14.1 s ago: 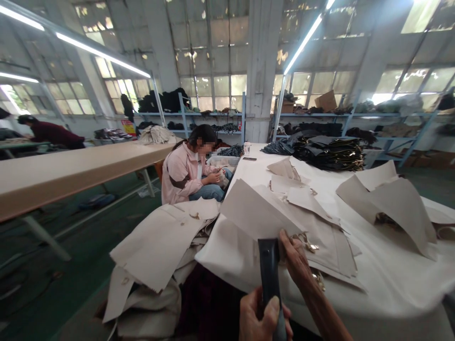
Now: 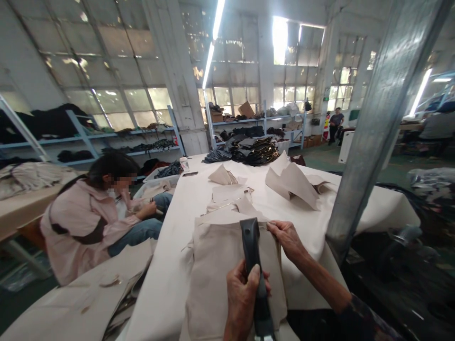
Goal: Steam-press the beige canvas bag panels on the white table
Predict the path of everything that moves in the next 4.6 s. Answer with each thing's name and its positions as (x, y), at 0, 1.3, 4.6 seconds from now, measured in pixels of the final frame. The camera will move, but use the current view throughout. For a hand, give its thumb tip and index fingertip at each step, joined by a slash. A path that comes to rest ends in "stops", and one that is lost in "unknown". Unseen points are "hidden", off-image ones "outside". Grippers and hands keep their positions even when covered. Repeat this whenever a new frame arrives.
black handheld electric trimmer: (254, 268) (241, 271) outside
beige canvas bag panel with flap: (229, 270) (226, 267) (227, 261)
left hand: (259, 261)/(264, 272) (249, 280)/(255, 291) outside
right hand: (266, 224)/(266, 233) (262, 218)/(264, 227) (255, 316)/(246, 299)

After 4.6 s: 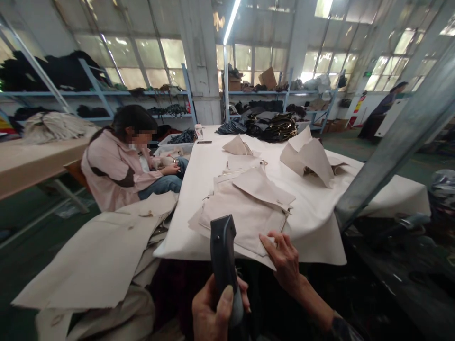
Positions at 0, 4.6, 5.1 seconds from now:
beige canvas bag panel with flap: (247, 208) (245, 195) (247, 198)
right hand: (268, 247)/(261, 236) (273, 189)/(271, 195) (280, 193)/(272, 196)

